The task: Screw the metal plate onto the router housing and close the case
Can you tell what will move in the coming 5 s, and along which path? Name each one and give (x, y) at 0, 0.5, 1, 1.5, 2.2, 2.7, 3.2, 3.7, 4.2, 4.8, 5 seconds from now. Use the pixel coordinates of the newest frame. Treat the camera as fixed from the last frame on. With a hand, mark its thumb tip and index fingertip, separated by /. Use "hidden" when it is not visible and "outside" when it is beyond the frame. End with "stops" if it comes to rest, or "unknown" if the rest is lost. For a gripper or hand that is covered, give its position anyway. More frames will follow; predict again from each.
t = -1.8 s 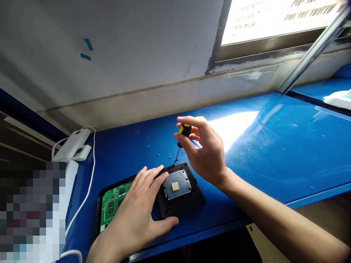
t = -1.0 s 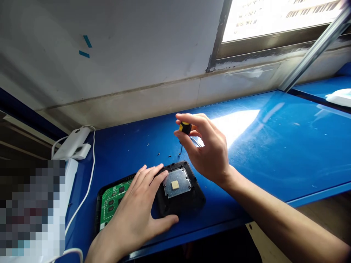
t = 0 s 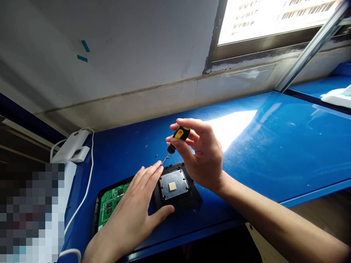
black and yellow screwdriver: (178, 138) (176, 145) (168, 153) (160, 160) (153, 165) (147, 173) (140, 171) (142, 170) (135, 175) (137, 186) (144, 173)
left hand: (171, 203)/(163, 167) (169, 201)/(158, 166) (171, 209)/(163, 173) (173, 215)/(165, 172) (175, 216)/(163, 170) (177, 218)/(164, 171) (178, 220)/(165, 173) (178, 223)/(167, 177) (178, 225)/(168, 188) (180, 227)/(168, 187) (179, 227)/(167, 190)
right hand: (174, 139)/(176, 124) (168, 147)/(173, 127) (157, 162)/(162, 140) (158, 160)/(151, 149) (152, 159)/(145, 156) (152, 170)/(134, 164) (141, 168)/(127, 167) (136, 170)/(130, 162) (147, 164)/(124, 165) (141, 189)/(129, 175) (159, 164)/(132, 160)

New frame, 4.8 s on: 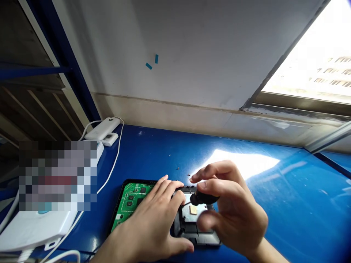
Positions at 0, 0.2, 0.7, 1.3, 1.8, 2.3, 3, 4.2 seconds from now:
black and yellow screwdriver: (201, 198) (204, 188) (208, 190) (209, 181) (218, 172) (215, 173) (218, 186) (217, 162)
small black screw: hidden hidden hidden (190, 207) (194, 207) (199, 208) (202, 207) (200, 181)
left hand: (193, 255)/(186, 205) (192, 253)/(185, 207) (190, 248)/(185, 208) (189, 249)/(183, 210) (185, 242)/(183, 188) (181, 242)/(181, 208) (182, 240)/(182, 205) (180, 231)/(184, 192)
right hand: (199, 202)/(197, 185) (214, 184)/(202, 173) (210, 186)/(202, 171) (217, 178)/(207, 161) (216, 169)/(221, 152) (212, 169)/(215, 154) (211, 185)/(212, 174) (217, 161)/(220, 151)

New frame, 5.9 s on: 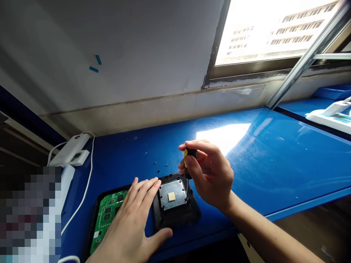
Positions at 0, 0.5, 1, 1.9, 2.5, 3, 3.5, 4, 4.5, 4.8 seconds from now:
black and yellow screwdriver: (190, 162) (189, 164) (186, 166) (187, 176) (186, 180) (185, 179) (187, 181) (190, 186) (187, 184) (188, 182)
right hand: (187, 157)/(185, 146) (187, 159)/(184, 147) (182, 169)/(183, 155) (189, 169)/(187, 166) (189, 176)/(178, 166) (189, 170)/(179, 164) (194, 173)/(182, 166) (196, 179)/(184, 172) (194, 179)/(182, 168) (200, 169)/(185, 165)

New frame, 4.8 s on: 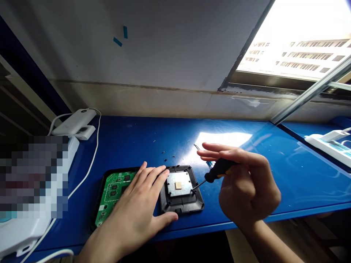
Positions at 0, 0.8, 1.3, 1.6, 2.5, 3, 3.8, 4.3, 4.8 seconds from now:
black and yellow screwdriver: (217, 170) (214, 169) (213, 168) (214, 169) (217, 171) (210, 139) (237, 132) (205, 143) (195, 157)
small black screw: (192, 191) (189, 190) (189, 189) (191, 189) (190, 189) (180, 163) (193, 151) (177, 159) (177, 159)
right hand: (229, 160)/(220, 153) (222, 161)/(224, 150) (230, 160)/(223, 148) (222, 163)/(225, 153) (210, 164)/(230, 150) (209, 131)/(216, 122) (230, 129)/(240, 121) (195, 136)/(195, 133) (192, 149)/(194, 148)

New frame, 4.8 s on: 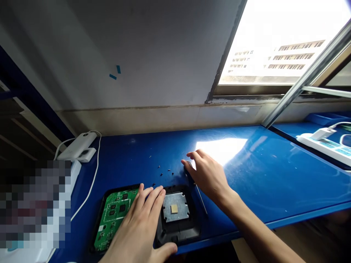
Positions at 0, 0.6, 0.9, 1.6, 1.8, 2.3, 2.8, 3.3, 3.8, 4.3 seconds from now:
square metal plate with yellow pad: (175, 207) (175, 208) (176, 204) (175, 216) (175, 216) (173, 216) (175, 211) (181, 221) (173, 219) (174, 209)
left hand: (166, 238)/(164, 191) (164, 231)/(163, 195) (163, 226)/(162, 192) (164, 217)/(168, 199) (164, 215)/(168, 196) (163, 216)/(166, 197) (169, 210)/(173, 191) (186, 231)/(183, 198) (167, 226)/(168, 199) (161, 215)/(167, 191)
right hand: (185, 162)/(187, 160) (180, 223)/(176, 195) (181, 216)/(176, 189) (179, 230)/(179, 196) (180, 235)/(178, 195) (183, 228)/(182, 196) (180, 232)/(176, 192) (170, 245)/(166, 201) (184, 246)/(178, 194) (184, 230)/(180, 189)

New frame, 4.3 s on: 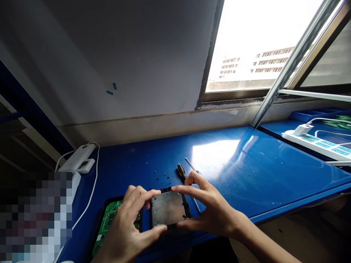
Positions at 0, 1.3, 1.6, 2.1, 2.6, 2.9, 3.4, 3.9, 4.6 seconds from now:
left hand: (158, 217)/(161, 193) (165, 217)/(160, 193) (159, 218)/(160, 195) (160, 216)/(164, 198) (165, 218)/(166, 198) (166, 219)/(167, 199) (168, 219)/(168, 201) (169, 221)/(170, 200) (168, 220)/(170, 198)
right hand: (178, 227)/(172, 189) (168, 223)/(163, 189) (172, 225)/(168, 189) (175, 223)/(170, 195) (176, 225)/(173, 198) (178, 223)/(173, 200) (178, 224)/(171, 199) (180, 180)/(178, 174) (180, 168)/(178, 165)

